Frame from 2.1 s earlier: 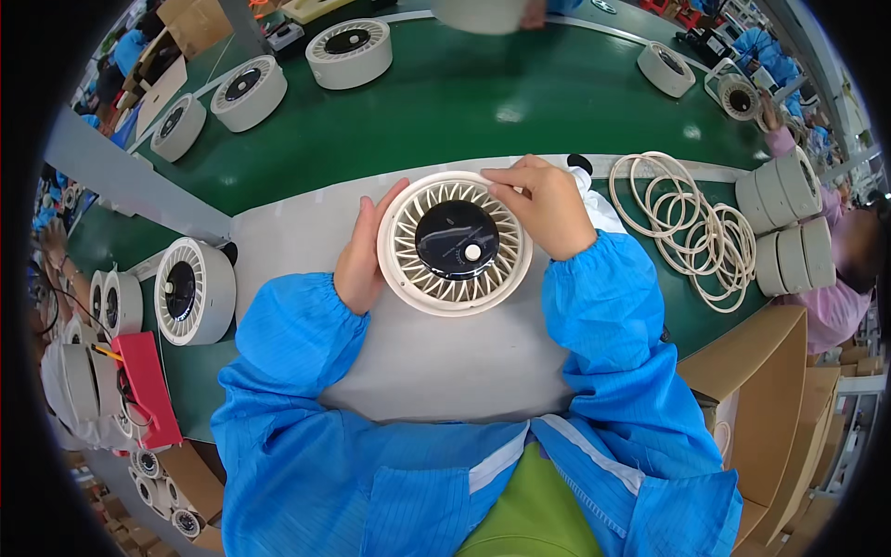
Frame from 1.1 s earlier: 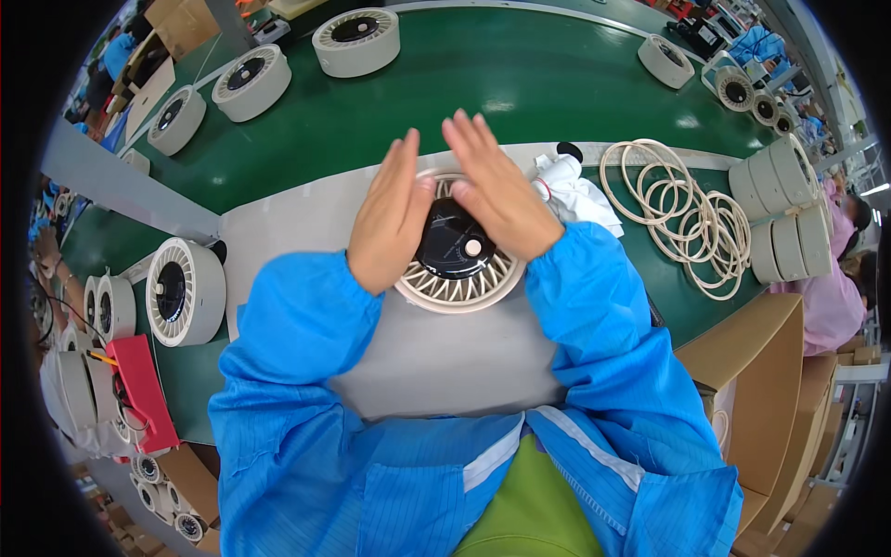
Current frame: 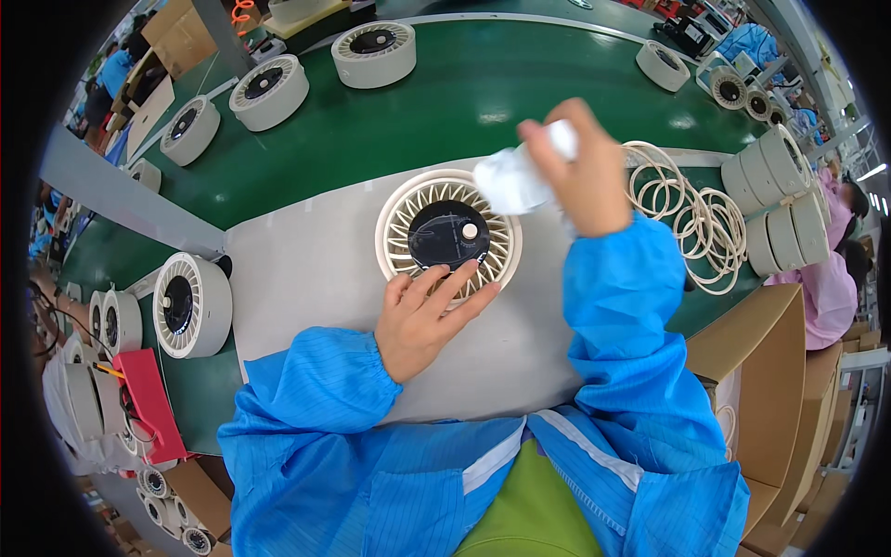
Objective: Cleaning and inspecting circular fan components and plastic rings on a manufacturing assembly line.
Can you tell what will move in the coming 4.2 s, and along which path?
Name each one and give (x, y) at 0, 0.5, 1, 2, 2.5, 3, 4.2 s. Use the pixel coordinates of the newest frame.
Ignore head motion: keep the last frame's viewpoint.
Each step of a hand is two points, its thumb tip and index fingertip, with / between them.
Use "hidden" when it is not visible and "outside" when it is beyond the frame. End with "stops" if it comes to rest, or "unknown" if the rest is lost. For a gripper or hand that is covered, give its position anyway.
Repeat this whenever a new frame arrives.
cloth-wrapped mallet: (522, 177) (441, 163) (581, 174) stops
round cream fan with black center: (448, 238) (449, 234) (442, 77) (536, 36) stops
round cream fan with black center: (374, 54) (374, 54) (374, 54) (381, 46) (403, 244) (402, 247) (413, 247)
thin cream plastic ring: (448, 238) (448, 233) (437, 71) (472, 62) hidden hidden hidden
thin cream plastic ring: hidden hidden (634, 173) (639, 140) (402, 232) (408, 244) (417, 246)
left hand: (455, 305)/(491, 285) (458, 309)/(489, 284) (422, 124)/(454, 88) (356, 116)/(357, 64) (307, 229)/(322, 202) (346, 234)/(347, 198) (362, 223)/(360, 198)
right hand: (515, 138)/(537, 136) (433, 120)/(458, 102) (616, 157)/(617, 146) (653, 153)/(649, 140) (454, 274)/(423, 269) (443, 227)/(425, 202) (436, 199)/(425, 175)

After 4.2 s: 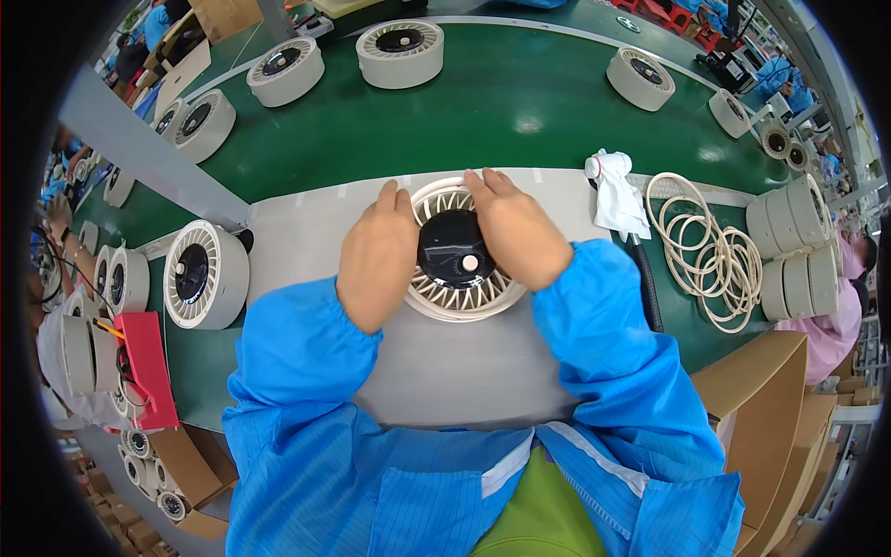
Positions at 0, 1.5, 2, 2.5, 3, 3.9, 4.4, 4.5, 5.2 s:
round cream fan with black center: (457, 251) (474, 255) (518, 135) (599, 62) stops
round cream fan with black center: (401, 53) (401, 53) (401, 53) (462, 43) (447, 239) (447, 248) (451, 246) (450, 248) (461, 256)
thin cream plastic ring: (457, 249) (474, 255) (520, 123) (554, 96) (554, 96) hidden hidden hidden hidden
thin cream plastic ring: hidden (687, 217) (677, 209) (683, 164) (568, 133) (448, 247) (451, 246) (450, 247) (461, 256)
left hand: (404, 218)/(405, 192) (421, 202)/(405, 155) (461, 179)/(492, 140) (442, 87)/(458, 47) (394, 305)/(413, 274) (373, 198)/(411, 189) (421, 213)/(421, 181) (434, 212)/(435, 173) (415, 204)/(386, 146)
right hand: (479, 205)/(471, 179) (515, 171)/(518, 120) (648, 212)/(657, 208) (704, 176)/(703, 180) (625, 146)/(613, 131) (508, 204)/(493, 179) (469, 205)/(473, 174) (467, 209)/(469, 173) (506, 174)/(507, 132)

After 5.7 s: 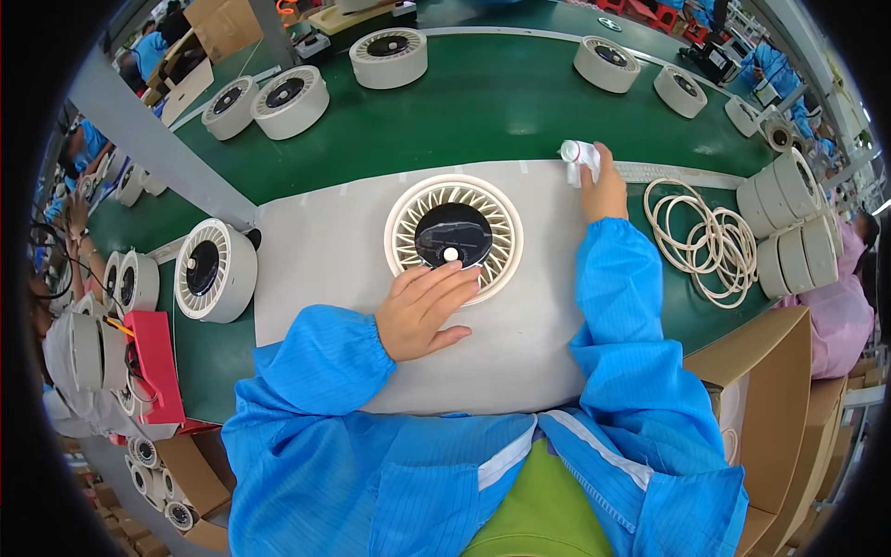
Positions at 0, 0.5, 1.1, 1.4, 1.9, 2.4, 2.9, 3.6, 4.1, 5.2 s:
cloth-wrapped mallet: (581, 163) (445, 174) (526, 253) (614, 180) (613, 200) (613, 200) (613, 200) (613, 200) (613, 200) (419, 134)
round cream fan with black center: (454, 238) (452, 243) (457, 225) (510, 142) (590, 57) stops
round cream fan with black center: (388, 57) (388, 57) (388, 57) (388, 57) (442, 49) (443, 67) (443, 237) (434, 233) (443, 235) (452, 219)
thin cream plastic ring: (454, 238) (454, 244) (450, 228) (497, 136) (531, 99) (531, 99) hidden hidden hidden hidden
thin cream plastic ring: hidden hidden hidden (676, 216) (680, 193) (701, 150) (465, 233) (440, 237) (447, 240) (452, 217)
left hand: (460, 329)/(477, 291) (446, 320)/(460, 309) (428, 299)/(439, 265) (465, 197)/(477, 158) (430, 82)/(431, 41) (428, 129)/(421, 70) (403, 224)/(371, 181) (416, 213)/(416, 185) (444, 214)/(447, 173) (435, 287)/(453, 266)
right hand: (579, 165)/(596, 148) (476, 162)/(475, 146) (549, 247)/(532, 222) (616, 182)/(625, 166) (659, 204)/(663, 206) (678, 179)/(682, 180) (523, 191)/(514, 177) (474, 202)/(469, 173) (457, 207)/(460, 166) (438, 134)/(446, 110)

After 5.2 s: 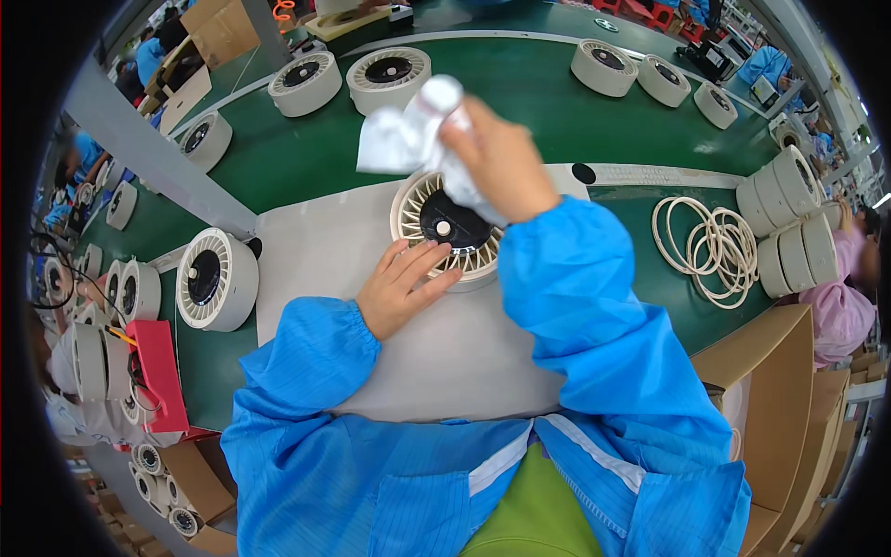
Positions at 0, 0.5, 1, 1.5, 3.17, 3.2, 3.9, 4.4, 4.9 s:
cloth-wrapped mallet: (418, 139) (601, 174) (607, 197) stops
round cream fan with black center: (452, 226) (491, 142) (587, 62) stops
round cream fan with black center: (388, 78) (388, 78) (416, 72) (456, 210) (515, 91) stops
round cream fan with black center: (305, 84) (305, 84) (305, 84) (305, 84) (305, 84) (305, 84) (373, 65) (431, 162) (458, 250)
thin cream plastic ring: (452, 223) (503, 133) (530, 79) (530, 79) hidden hidden hidden hidden hidden
thin cream plastic ring: hidden (685, 231) (684, 227) (629, 128) (515, 79) stops
thin cream plastic ring: hidden hidden hidden hidden (669, 214) (669, 214) (628, 169) (658, 160) (459, 251)
left hand: (437, 291)/(454, 270) (460, 203)/(485, 181) (418, 107)/(421, 64) (414, 288)/(439, 243) (414, 266)/(389, 212) (423, 291)/(406, 239) (390, 94)/(390, 48) (411, 236)/(430, 187) (376, 222)/(406, 205)
right hand: (438, 138)/(445, 114) (591, 186)/(604, 158) (686, 213)/(691, 220) (667, 166)/(659, 167) (587, 172)/(604, 152) (611, 177)/(628, 165) (625, 185)/(628, 179) (681, 173)/(683, 159) (506, 209)/(497, 193)

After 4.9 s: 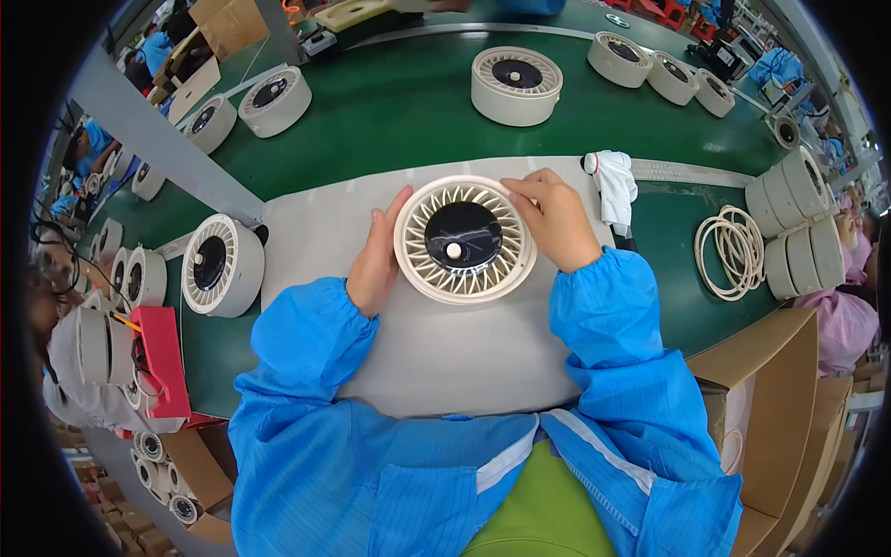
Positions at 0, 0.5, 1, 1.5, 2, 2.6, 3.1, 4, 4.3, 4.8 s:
round cream fan with black center: (464, 238) (461, 237) (470, 239) (541, 228) (505, 87) stops
round cream fan with black center: (274, 100) (274, 100) (274, 100) (274, 100) (313, 76) (403, 157) (474, 267) (474, 271) (483, 275) (496, 273)
thin cream plastic ring: (464, 238) (459, 236) (471, 238) (542, 224) (505, 76) stops
thin cream plastic ring: hidden hidden hidden (722, 253) (739, 183) (547, 213) (477, 260) (475, 271) (483, 275) (496, 273)
left hand: (383, 209)/(413, 193) (422, 215)/(425, 181) (454, 206)/(455, 157) (437, 292)/(463, 262) (377, 94)/(354, 58) (406, 230)/(411, 173) (397, 221)/(422, 201) (460, 224)/(466, 200) (466, 231)/(466, 207) (440, 238)/(420, 180)
right hand: (513, 198)/(504, 182) (476, 199)/(478, 160) (476, 196)/(477, 153) (685, 235)/(702, 239) (735, 198)/(739, 198) (596, 215)/(588, 205) (533, 221)/(523, 203) (492, 235)/(489, 196) (489, 245)/(486, 197) (567, 167)/(562, 138)

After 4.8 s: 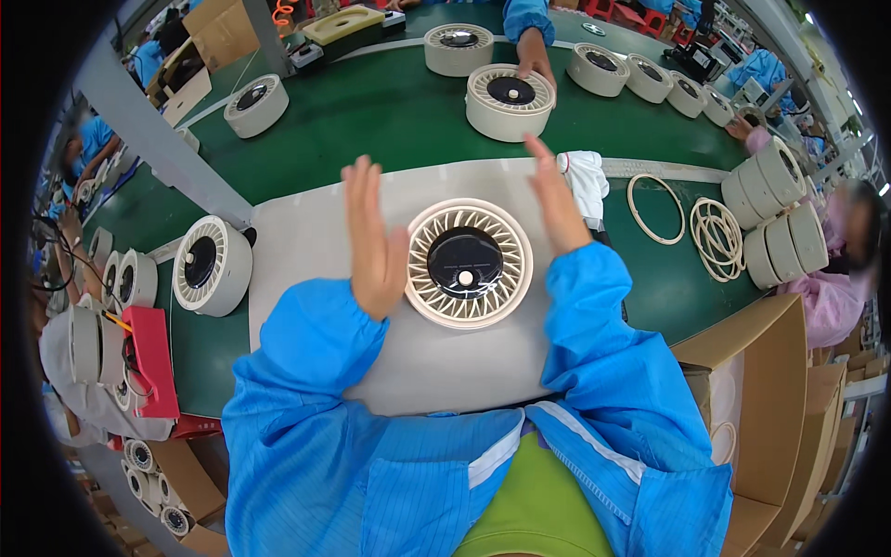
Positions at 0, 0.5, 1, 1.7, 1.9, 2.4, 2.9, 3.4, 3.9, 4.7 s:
round cream fan with black center: (466, 262) (437, 122) (444, 84) (444, 84) (444, 84) (444, 84) (444, 84) (444, 84) (444, 84) hidden
round cream fan with black center: (256, 106) (256, 106) (256, 106) (256, 106) (256, 106) (256, 106) (256, 106) (302, 84) (405, 194) (428, 223)
thin cream plastic ring: (466, 262) (437, 116) (440, 73) (440, 73) (440, 73) (440, 73) (440, 73) (440, 73) (440, 73) hidden
thin cream plastic ring: (656, 209) (653, 226) (633, 208) (530, 220) (524, 189) (591, 229) (504, 206) (500, 200) (559, 158) (431, 227)
left hand: (414, 230)/(394, 177) (439, 177)/(450, 137) (495, 373)/(589, 308) (499, 474)/(540, 450) (498, 479)/(543, 444) (525, 458)/(539, 430) (479, 357)/(531, 321) (324, 103)/(313, 66) (402, 257)/(409, 203) (371, 191)/(395, 187)
right hand: (534, 163)/(530, 138) (620, 208)/(630, 209) (605, 205)/(611, 206) (583, 175)/(582, 164) (582, 177)/(580, 170) (594, 179)/(596, 170) (547, 192)/(548, 186) (545, 193)/(546, 187) (607, 175)/(609, 158) (488, 193)/(477, 172)

